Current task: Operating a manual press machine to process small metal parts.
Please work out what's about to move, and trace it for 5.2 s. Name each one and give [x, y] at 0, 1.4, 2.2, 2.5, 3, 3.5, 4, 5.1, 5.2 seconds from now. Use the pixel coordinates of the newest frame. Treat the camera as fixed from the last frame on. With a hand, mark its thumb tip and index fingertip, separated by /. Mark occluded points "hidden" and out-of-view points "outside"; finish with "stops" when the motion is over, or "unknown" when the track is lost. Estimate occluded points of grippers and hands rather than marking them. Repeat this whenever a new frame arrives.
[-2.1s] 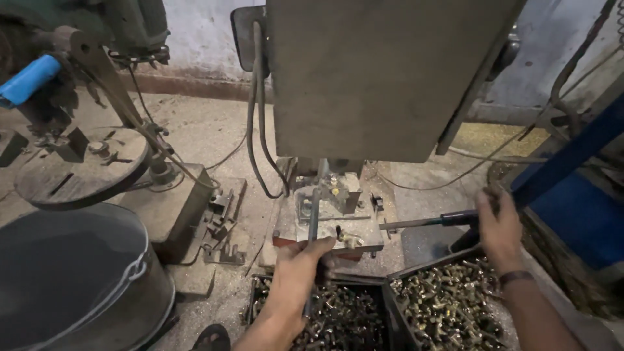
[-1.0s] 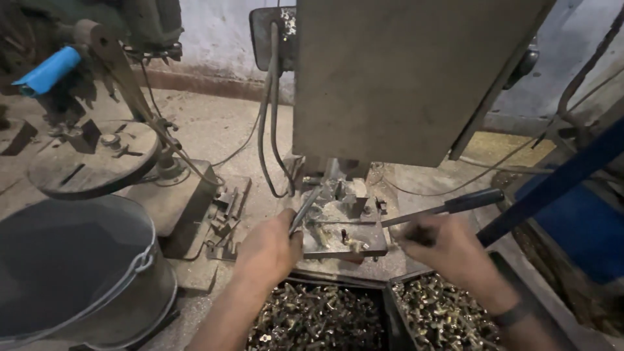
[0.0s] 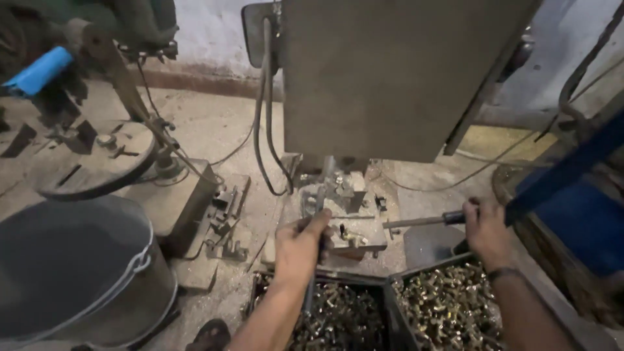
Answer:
steel clamp lever rod: [318, 214] [298, 211] [297, 219] [296, 216] [294, 215] [318, 220] [318, 220] [299, 215] [299, 214]
press lever with black grip: [450, 217] [449, 201] [449, 201] [449, 201] [449, 201] [451, 211] [445, 229] [454, 203] [454, 203]
small brass fitting: hidden hidden [327, 206] [333, 192] [337, 193] [339, 185] [339, 185] hidden hidden
left hand: [325, 214]/[329, 232] [306, 221]/[301, 193] [304, 234]/[297, 196] [301, 231]/[299, 196] [298, 228]/[293, 208] [330, 234]/[316, 217] [327, 234]/[314, 207] [301, 227]/[298, 200] [302, 227]/[297, 197]
right hand: [469, 208]/[474, 203] [412, 303]/[399, 291] [333, 220]/[338, 217] [332, 206]/[348, 209] [332, 211]/[343, 206] [464, 207]/[463, 195] [452, 225]/[457, 215] [429, 311]/[430, 307] [433, 306]/[433, 303]

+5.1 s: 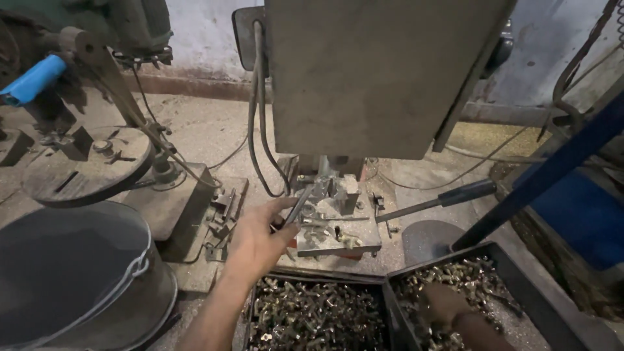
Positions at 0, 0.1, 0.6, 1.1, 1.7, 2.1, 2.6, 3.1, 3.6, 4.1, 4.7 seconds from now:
steel clamp lever rod: [293, 214] [293, 214] [293, 214] [303, 220] [314, 221] [314, 219] [302, 218] [295, 216] [296, 219] [311, 223] [311, 221]
press lever with black grip: [445, 199] [445, 199] [445, 199] [445, 199] [444, 221] [444, 222] [442, 199] [442, 199] [442, 199] [442, 199] [442, 221]
small brass fitting: hidden hidden [379, 216] [333, 190] [332, 184] [332, 184] [332, 184] hidden hidden hidden hidden
small brass fitting: hidden hidden hidden hidden hidden hidden hidden [422, 247] [331, 202] [331, 185] [331, 185]
left hand: [295, 226]/[292, 199] [296, 226]/[291, 197] [297, 227]/[291, 199] [309, 237]/[300, 206] [323, 239]/[310, 208] [322, 236]/[307, 207] [310, 232]/[300, 201] [299, 231]/[292, 200] [303, 235]/[293, 199] [323, 244]/[305, 208] [323, 240]/[306, 211]
right hand: [427, 307]/[428, 303] [431, 302]/[430, 299] [389, 224]/[387, 216] [333, 205]/[338, 197] [457, 209]/[461, 203] [460, 210]/[463, 205] [428, 322]/[426, 306] [416, 255]/[415, 243] [327, 217]/[334, 208] [331, 208]/[339, 200] [457, 208]/[465, 201]

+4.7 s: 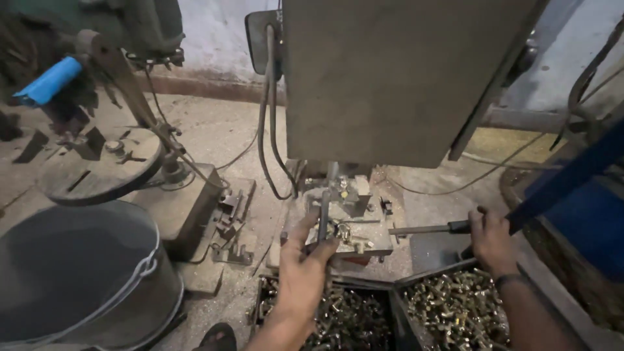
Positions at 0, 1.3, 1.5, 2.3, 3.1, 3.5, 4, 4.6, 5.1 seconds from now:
steel clamp lever rod: [323, 224] [297, 220] [299, 218] [322, 226] [321, 225] [307, 223] [303, 220] [315, 223] [321, 227]
press lever with black grip: [455, 227] [456, 204] [456, 204] [456, 220] [458, 223] [460, 205] stops
small brass fitting: hidden hidden [397, 227] [342, 188] [342, 188] hidden hidden hidden hidden
small brass fitting: hidden hidden hidden hidden hidden hidden [423, 282] [343, 196] [344, 186]
left hand: [334, 245]/[317, 214] [301, 237]/[302, 198] [300, 232]/[300, 195] [335, 245]/[317, 212] [331, 242]/[316, 211] [307, 241]/[304, 202] [307, 236]/[303, 202] [322, 231]/[312, 203] [341, 247]/[340, 250]
right hand: [471, 214]/[479, 207] [431, 278]/[430, 270] [403, 234]/[402, 222] [470, 207]/[476, 199] [516, 206]/[510, 207] [426, 327]/[427, 322] [431, 286]/[427, 281] [343, 212]/[347, 200] [401, 187]/[404, 179]

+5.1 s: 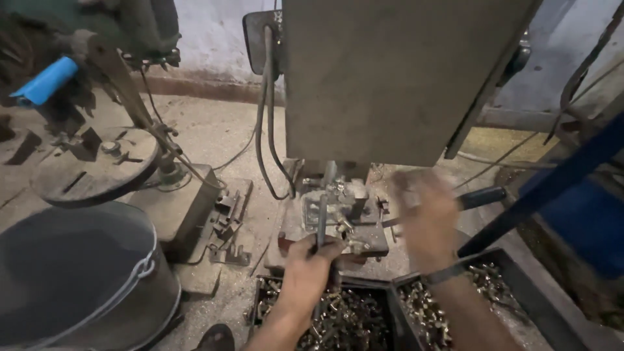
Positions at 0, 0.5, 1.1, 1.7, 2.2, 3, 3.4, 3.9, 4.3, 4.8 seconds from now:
steel clamp lever rod: [321, 227] [324, 225] [324, 225] [305, 226] [309, 223] [323, 229] [322, 228] [323, 226] [308, 224] [300, 222]
press lever with black grip: [460, 203] [455, 226] [463, 219] [446, 208] [446, 208] [446, 208] [454, 225] [458, 225] [457, 205] [457, 205]
small brass fitting: hidden hidden hidden hidden [370, 218] [343, 190] [343, 190] [343, 190] [343, 190] hidden
left hand: [340, 247]/[340, 250] [341, 245]/[345, 244] [338, 243]/[342, 247] [308, 239]/[304, 235] [336, 235]/[331, 228] [336, 250]/[336, 246] [336, 250]/[337, 248] [335, 249]/[335, 244] [305, 244]/[304, 241] [301, 241]/[296, 230]
right hand: [399, 187]/[403, 179] [466, 218]/[477, 212] [515, 212]/[507, 217] [422, 311]/[423, 304] [380, 226]/[377, 216] [432, 170]/[447, 155] [469, 215]/[481, 219] [492, 207]/[493, 210] [428, 328]/[431, 323] [432, 301]/[430, 293]

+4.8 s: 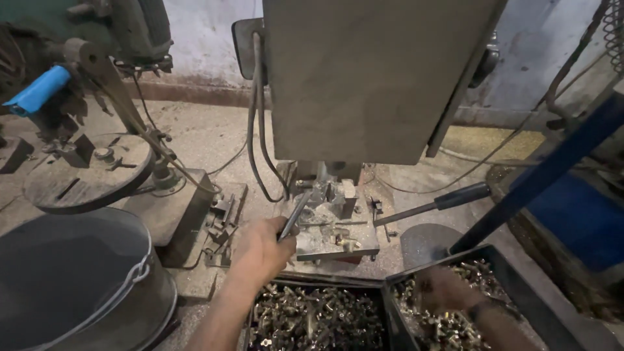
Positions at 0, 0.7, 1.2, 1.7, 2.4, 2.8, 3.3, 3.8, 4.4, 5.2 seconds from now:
steel clamp lever rod: [291, 222] [294, 226] [312, 226] [317, 225] [299, 226] [293, 223] [295, 226] [314, 229] [314, 228] [297, 225]
press lever with black grip: [442, 202] [442, 202] [442, 215] [443, 230] [444, 202] [444, 202] [444, 202] [444, 202] [440, 231] [443, 202]
small brass fitting: hidden hidden hidden hidden hidden [396, 236] [329, 193] [333, 190] [333, 190] hidden
left hand: [292, 241]/[287, 230] [298, 244]/[294, 240] [325, 237]/[325, 252] [330, 236]/[329, 250] [305, 243]/[295, 240] [298, 243]/[286, 233] [302, 241]/[294, 236] [332, 242]/[335, 253] [329, 243]/[329, 256] [301, 239]/[290, 242]
right hand: [423, 297]/[420, 289] [332, 209]/[330, 198] [461, 201]/[472, 194] [460, 219]/[464, 215] [411, 325]/[413, 322] [401, 254]/[395, 239] [332, 219]/[329, 211] [381, 188]/[422, 173] [456, 222]/[460, 213] [412, 324]/[415, 323]

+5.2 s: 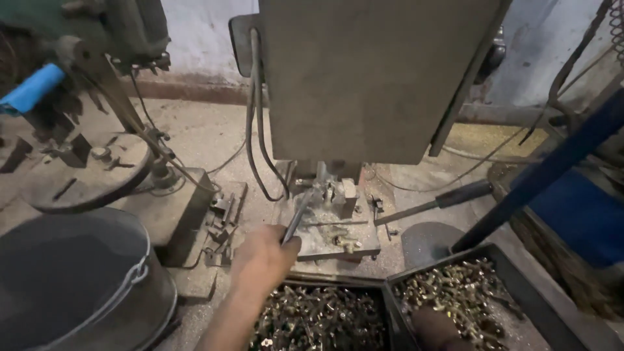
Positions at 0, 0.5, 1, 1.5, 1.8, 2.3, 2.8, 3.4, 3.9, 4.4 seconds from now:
steel clamp lever rod: [293, 224] [291, 223] [305, 227] [309, 228] [307, 227] [310, 226] [290, 224] [290, 225] [310, 227] [309, 227]
press lever with black grip: [443, 200] [443, 200] [443, 200] [439, 218] [436, 228] [444, 212] [439, 201] [439, 201] [439, 201] [439, 230]
small brass fitting: hidden [394, 250] [330, 191] [328, 187] [328, 187] [328, 187] hidden hidden hidden hidden
left hand: [297, 238]/[287, 242] [297, 240]/[286, 241] [316, 259]/[299, 265] [324, 245]/[325, 258] [322, 243]/[324, 255] [322, 243]/[319, 258] [294, 238]/[282, 243] [296, 241]/[282, 243] [324, 244]/[326, 257] [324, 244]/[325, 254]
right hand: [411, 322]/[414, 322] [403, 260]/[401, 255] [330, 207]/[335, 196] [452, 206]/[459, 202] [446, 223]/[449, 215] [486, 216]/[478, 232] [414, 317]/[414, 307] [329, 210]/[330, 202] [451, 185]/[462, 174] [448, 228]/[452, 213]

